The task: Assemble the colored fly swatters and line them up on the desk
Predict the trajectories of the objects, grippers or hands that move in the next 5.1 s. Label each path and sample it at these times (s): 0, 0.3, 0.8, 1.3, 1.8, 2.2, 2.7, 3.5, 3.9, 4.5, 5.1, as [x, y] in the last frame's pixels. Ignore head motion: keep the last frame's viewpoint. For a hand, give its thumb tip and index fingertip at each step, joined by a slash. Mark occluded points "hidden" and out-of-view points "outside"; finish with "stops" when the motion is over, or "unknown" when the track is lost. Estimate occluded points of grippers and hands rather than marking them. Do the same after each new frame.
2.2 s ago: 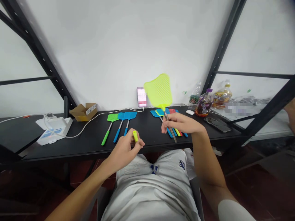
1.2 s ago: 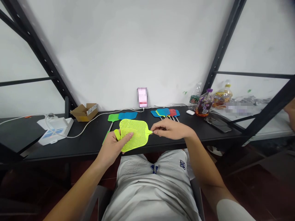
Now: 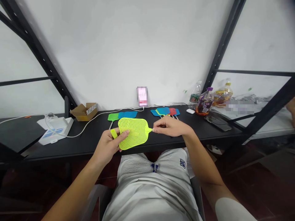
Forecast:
yellow-green fly swatter: [134, 133] [119, 128] [127, 131] [128, 131] [128, 131] [130, 133] [131, 134] [169, 89] [174, 83] [180, 86] [178, 88]
yellow-green handle grip: [114, 133] [98, 128] [107, 131] [107, 131] [107, 132] [109, 134] [112, 135] [135, 146] [145, 150] [145, 153] [144, 154]
left hand: [130, 132]/[131, 132] [117, 125]/[117, 123] [125, 128]/[126, 126] [126, 129]/[126, 129] [125, 128]/[125, 131] [128, 130]/[129, 133] [130, 132]/[130, 135] [148, 148]/[147, 149] [152, 151]/[152, 155] stops
right hand: [153, 131]/[162, 134] [163, 118]/[174, 122] [153, 130]/[152, 132] [150, 132]/[148, 134] [149, 130]/[147, 133] [149, 133]/[148, 136] [148, 134]/[150, 137] [163, 113]/[163, 116] [163, 108]/[164, 110] [162, 109]/[162, 112] [160, 111]/[160, 115]

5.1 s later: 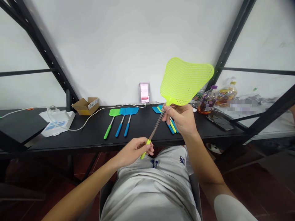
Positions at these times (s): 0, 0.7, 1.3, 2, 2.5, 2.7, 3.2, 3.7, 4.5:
yellow-green fly swatter: [183, 83] [176, 87] [180, 96] [188, 101] [190, 112] [188, 112] [185, 112] [169, 108] [138, 112]
yellow-green handle grip: [146, 149] [146, 147] [144, 139] [139, 134] [134, 136] [134, 136] [134, 136] [133, 158] [137, 131]
left hand: [153, 145]/[154, 149] [153, 144]/[154, 147] [150, 140]/[151, 143] [140, 135]/[142, 133] [136, 135]/[139, 133] [136, 135]/[140, 134] [137, 135]/[140, 134] [149, 140]/[143, 147] [139, 123]/[135, 122]
right hand: [164, 107]/[164, 111] [160, 111]/[159, 116] [177, 99]/[174, 94] [192, 101]/[192, 93] [189, 110]/[186, 107] [188, 112]/[185, 108] [183, 113]/[180, 109] [179, 95]/[176, 99] [179, 120]/[183, 121]

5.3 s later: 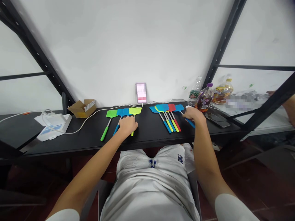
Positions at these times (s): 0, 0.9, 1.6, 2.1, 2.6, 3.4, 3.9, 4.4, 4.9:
blue fly swatter: [180, 109] [152, 77] [177, 81] [183, 83] [190, 74] [143, 130] [143, 134] stops
blue handle grip: [190, 123] [185, 127] [152, 138] [150, 137] [151, 141] [122, 126] [125, 130] stops
left hand: [137, 122]/[132, 122] [157, 154]/[153, 154] [151, 149]/[151, 153] [149, 147]/[148, 154] [151, 153]/[150, 156] [130, 135]/[127, 135] [138, 137]/[136, 138] [138, 137]/[132, 139] [137, 136]/[132, 139]
right hand: [184, 117]/[186, 117] [167, 106]/[173, 111] [158, 116]/[159, 119] [163, 111]/[162, 117] [188, 91]/[187, 104] [162, 126]/[161, 131] [163, 129]/[165, 133] stops

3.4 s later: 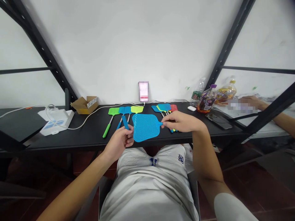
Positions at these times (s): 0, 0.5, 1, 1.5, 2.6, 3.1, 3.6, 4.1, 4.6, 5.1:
blue handle grip: [125, 123] [129, 128] [128, 128] [128, 128] [126, 127] [126, 127] [125, 126] [125, 127] [127, 130] [132, 134]
left hand: [133, 132]/[130, 132] [142, 135]/[139, 135] [141, 134]/[135, 137] [140, 134]/[134, 136] [138, 132]/[133, 134] [138, 132]/[133, 135] [138, 131]/[135, 133] [139, 132]/[138, 132] [140, 133]/[139, 132] [142, 137]/[141, 138]
right hand: [165, 125]/[164, 130] [166, 128]/[168, 132] [167, 128]/[169, 132] [166, 127]/[170, 131] [163, 127]/[168, 130] [163, 128]/[167, 131] [163, 127]/[166, 130] [162, 129]/[165, 131] [162, 130]/[164, 132] [163, 133]/[168, 134]

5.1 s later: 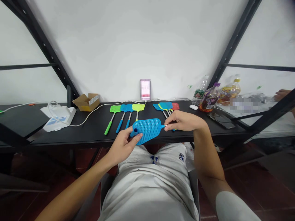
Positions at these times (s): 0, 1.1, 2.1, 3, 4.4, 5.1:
blue fly swatter: [148, 130] [146, 130] [169, 90] [201, 74] [191, 88] [165, 90]
blue handle grip: [134, 131] [129, 130] [137, 133] [145, 141] [144, 135] [149, 139]
left hand: [144, 134]/[143, 135] [142, 133]/[140, 137] [146, 135]/[142, 140] [153, 144]/[148, 152] [150, 138]/[145, 145] [153, 130]/[150, 138]
right hand: [165, 130]/[170, 132] [166, 130]/[169, 132] [174, 114]/[174, 117] [178, 100]/[170, 105] [182, 97]/[181, 98] [169, 96]/[166, 101]

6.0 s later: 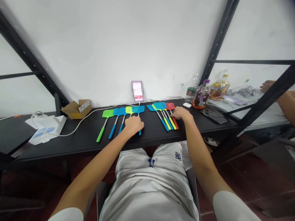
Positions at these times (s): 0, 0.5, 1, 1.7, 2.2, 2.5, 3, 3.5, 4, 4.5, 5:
blue handle grip: [140, 131] [140, 129] [130, 123] stops
red fly swatter: [171, 107] [171, 107] [162, 88] [152, 99] [152, 107] [160, 99] [161, 91] [162, 89] [173, 83] [154, 97] [155, 105]
red handle grip: [176, 123] [179, 123] [174, 120] [130, 138] hidden hidden hidden hidden hidden [135, 129] [134, 129]
left hand: [141, 122]/[138, 123] [143, 122]/[137, 124] [146, 157]/[142, 164] [136, 144]/[136, 140] [135, 144]/[133, 152] [141, 138]/[136, 150] [145, 126]/[147, 130] [144, 127]/[145, 132] [144, 127]/[145, 132] [146, 129]/[145, 129] [145, 130]/[143, 133]
right hand: [172, 117]/[175, 118] [174, 116]/[176, 113] [169, 105]/[171, 111] [135, 123]/[137, 130] [132, 131]/[134, 138] [142, 123]/[141, 130] [146, 108]/[147, 114] [147, 105]/[148, 112] [157, 97]/[157, 105] [142, 111]/[146, 118] [155, 103]/[157, 107]

